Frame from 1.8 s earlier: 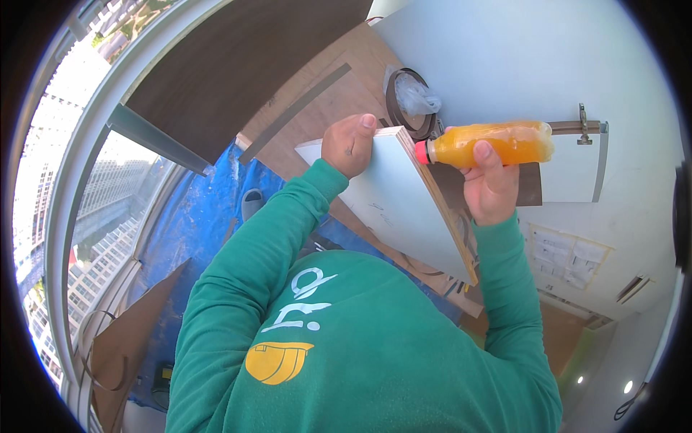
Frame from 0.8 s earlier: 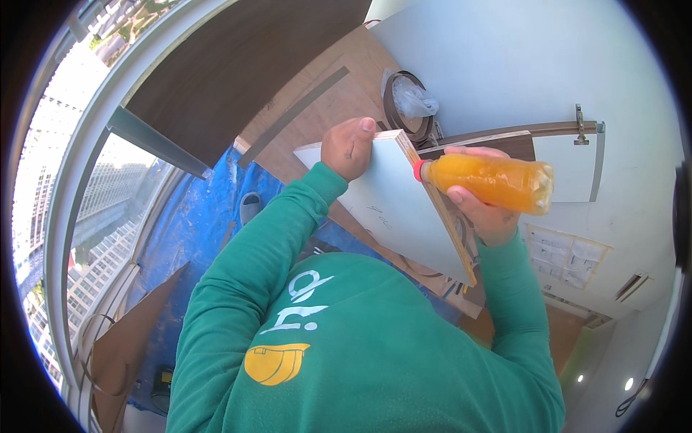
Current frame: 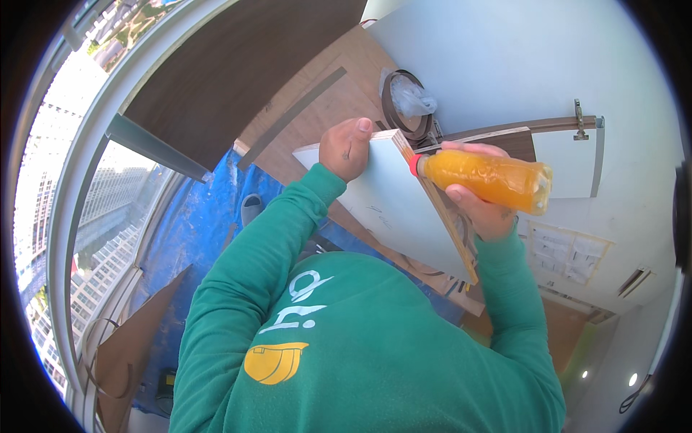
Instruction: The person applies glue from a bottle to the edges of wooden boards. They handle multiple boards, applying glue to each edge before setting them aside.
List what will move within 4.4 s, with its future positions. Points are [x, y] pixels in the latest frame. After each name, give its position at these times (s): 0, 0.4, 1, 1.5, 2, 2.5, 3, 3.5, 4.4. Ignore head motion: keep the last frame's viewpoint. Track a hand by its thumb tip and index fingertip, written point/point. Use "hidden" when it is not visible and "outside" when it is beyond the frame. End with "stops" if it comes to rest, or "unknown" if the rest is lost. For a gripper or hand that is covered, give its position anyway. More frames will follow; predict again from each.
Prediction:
amber glue bottle with red cap: [484, 178] [501, 188] [492, 183] [479, 154] [485, 165] [473, 112] [462, 104] [478, 137] [478, 150]
right hand: [446, 187]/[466, 146] [469, 195]/[487, 157] [462, 192]/[476, 156] [441, 164]/[453, 125] [455, 176]/[466, 137] [496, 101]/[464, 93] [473, 97]/[449, 86] [445, 157]/[457, 102] [436, 170]/[447, 113]

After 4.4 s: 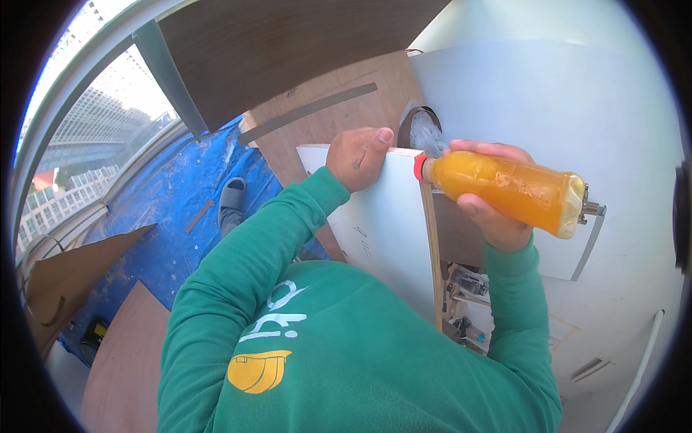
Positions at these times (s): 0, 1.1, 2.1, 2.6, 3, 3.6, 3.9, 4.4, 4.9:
amber glue bottle with red cap: [503, 188] [505, 184] [512, 224] [502, 220] [501, 209] [497, 242] [500, 244] [502, 199] [502, 208]
right hand: [454, 196]/[483, 142] [463, 190]/[489, 145] [485, 240]/[505, 190] [462, 229]/[489, 186] [455, 212]/[482, 168] [457, 252]/[479, 202] [463, 255]/[489, 208] [452, 204]/[480, 156] [455, 208]/[479, 161]

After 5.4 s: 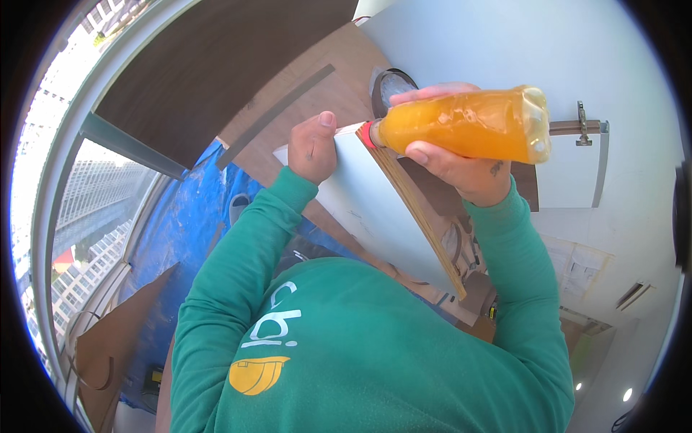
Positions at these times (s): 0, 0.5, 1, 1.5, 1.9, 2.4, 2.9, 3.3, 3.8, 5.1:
amber glue bottle with red cap: [460, 126] [508, 238] [509, 229] [536, 311] [476, 319] [457, 280] [445, 265] [444, 265] [444, 263] [439, 262]
white-faced plywood board: [372, 204] [381, 206] [379, 211] [382, 222] [373, 225] [340, 215] [321, 206] [315, 207] [314, 209] [321, 205]
left hand: [326, 113]/[335, 137] [328, 116]/[337, 139] [324, 116]/[333, 139] [299, 107]/[318, 137] [296, 101]/[310, 118] [292, 95]/[298, 107] [274, 76]/[293, 99] [258, 77]/[286, 101] [253, 80]/[278, 98] [257, 83]/[275, 96]
right hand: [407, 158]/[420, 104] [451, 248]/[470, 209] [450, 234]/[473, 201] [519, 303]/[515, 298] [469, 310]/[456, 310] [444, 268]/[433, 271] [434, 252]/[424, 257] [434, 252]/[423, 257] [435, 251]/[423, 254] [439, 264]/[426, 263]

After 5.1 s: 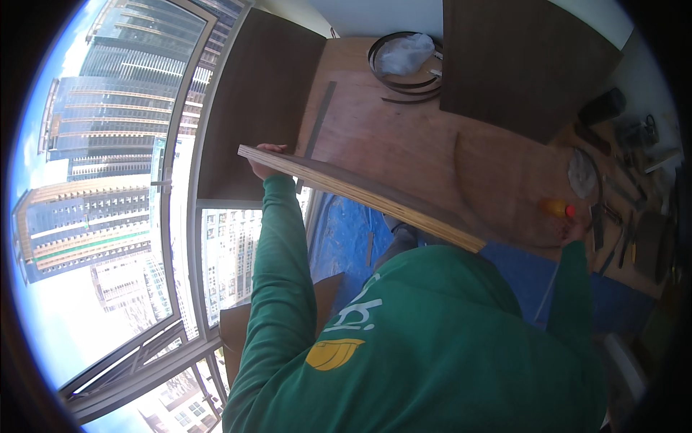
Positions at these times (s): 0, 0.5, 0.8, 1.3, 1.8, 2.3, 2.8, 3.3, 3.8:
white-faced plywood board: [362, 193] [362, 192] [360, 190] [378, 173] [380, 172] [370, 176] [358, 192] [354, 189] [345, 184]
long curved brown edge-banding strip: [533, 246] [533, 246] [533, 246] [533, 246] [533, 246] [533, 246] [533, 246] [533, 246] [507, 240]
left hand: [249, 152]/[262, 149] [250, 150]/[264, 149] [248, 151]/[264, 149] [249, 143]/[269, 131] [251, 142]/[273, 132] [247, 148]/[261, 138] [248, 150]/[260, 152] [249, 147]/[260, 149] [252, 143]/[261, 146]
right hand: [577, 211]/[565, 214] [561, 235]/[557, 233] [543, 239]/[543, 236] [538, 242]/[537, 239] [544, 236]/[544, 236] [532, 247]/[534, 251] [506, 246]/[509, 247] [463, 229]/[470, 208] [490, 228]/[494, 225]

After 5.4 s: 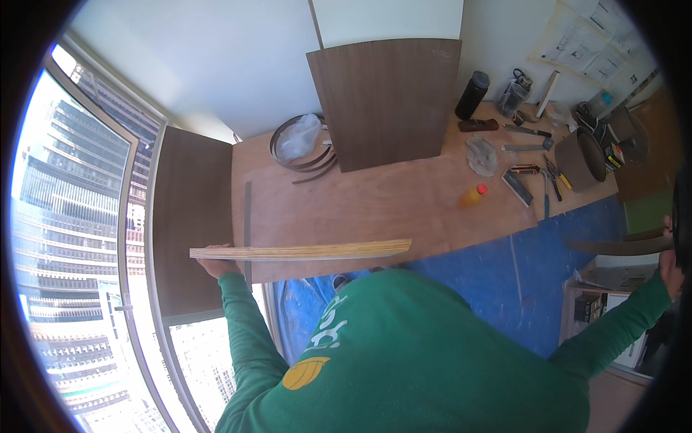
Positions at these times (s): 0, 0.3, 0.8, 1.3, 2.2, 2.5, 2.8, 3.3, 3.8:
white-faced plywood board: [303, 253] [306, 248] [312, 250] [314, 250] [344, 169] [357, 161] [361, 154] [360, 147] [362, 143]
long curved brown edge-banding strip: [654, 242] [573, 266] [444, 275] [418, 278] [444, 184] [455, 175] [459, 171] [471, 182] [476, 203]
left hand: [202, 250]/[205, 245] [197, 248]/[201, 238] [191, 256]/[212, 242] [226, 256]/[223, 241] [256, 184]/[247, 170] [278, 154]/[267, 140] [285, 138]/[277, 130] [289, 121]/[284, 120] [290, 119]/[280, 118]

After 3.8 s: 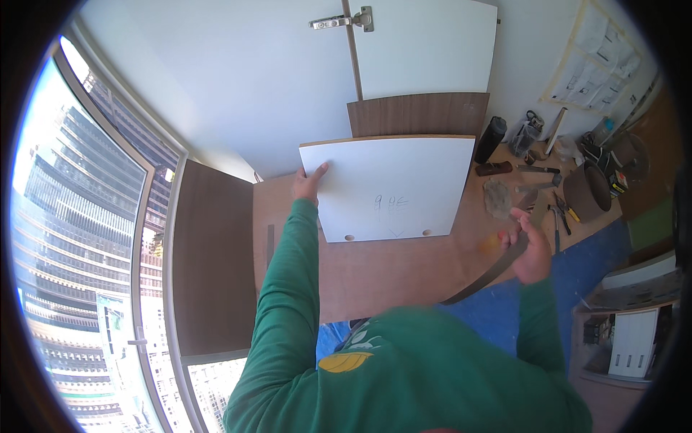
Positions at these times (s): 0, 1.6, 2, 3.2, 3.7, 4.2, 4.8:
long curved brown edge-banding strip: [508, 258] [413, 362] [405, 387] [366, 429] outside outside outside
left hand: [322, 167]/[309, 164] [376, 364]/[365, 355] [388, 375]/[376, 368] outside/[362, 432] outside outside outside
right hand: [526, 217]/[513, 209] [515, 276]/[482, 267] [531, 263]/[489, 255] [353, 291]/[344, 306] [337, 342]/[343, 347] [398, 326]/[403, 318] [394, 325]/[400, 319]

